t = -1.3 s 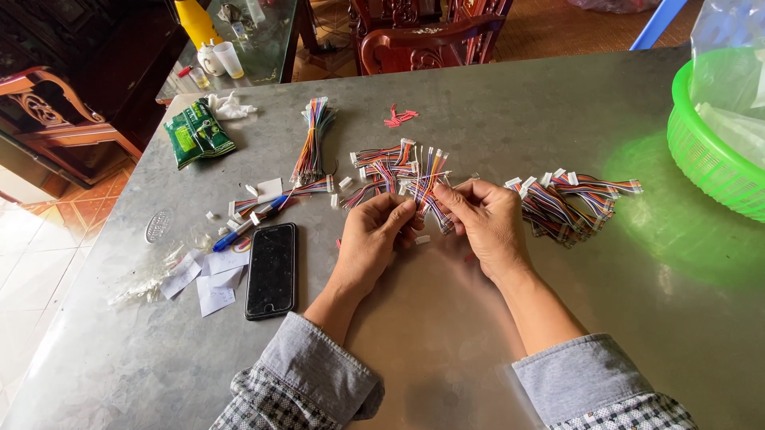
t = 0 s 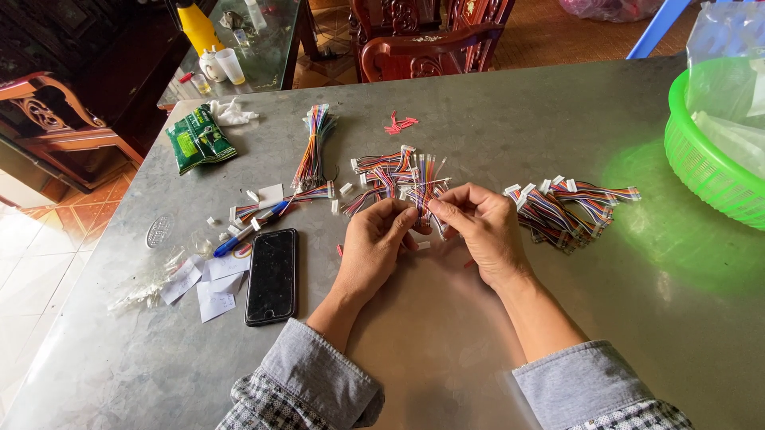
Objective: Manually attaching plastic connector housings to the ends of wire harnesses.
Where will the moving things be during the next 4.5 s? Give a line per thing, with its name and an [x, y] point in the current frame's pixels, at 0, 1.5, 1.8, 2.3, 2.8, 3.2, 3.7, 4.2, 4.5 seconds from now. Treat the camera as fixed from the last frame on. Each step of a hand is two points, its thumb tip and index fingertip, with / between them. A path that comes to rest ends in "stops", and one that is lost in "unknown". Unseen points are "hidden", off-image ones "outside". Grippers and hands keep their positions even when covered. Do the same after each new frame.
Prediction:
left hand: [416, 211]/[423, 216] [407, 201]/[413, 189] [408, 203]/[414, 191] [408, 204]/[414, 195] [417, 204]/[421, 204] [422, 216]/[428, 198] [419, 219]/[428, 196] [411, 216]/[421, 200] [418, 206]/[422, 204]
right hand: [430, 201]/[437, 203] [420, 213]/[427, 214] [425, 213]/[429, 214] [418, 218]/[423, 217] [423, 216]/[429, 215] [430, 216]/[436, 215] [430, 219]/[436, 218] [420, 224]/[425, 221] [426, 219]/[429, 218]

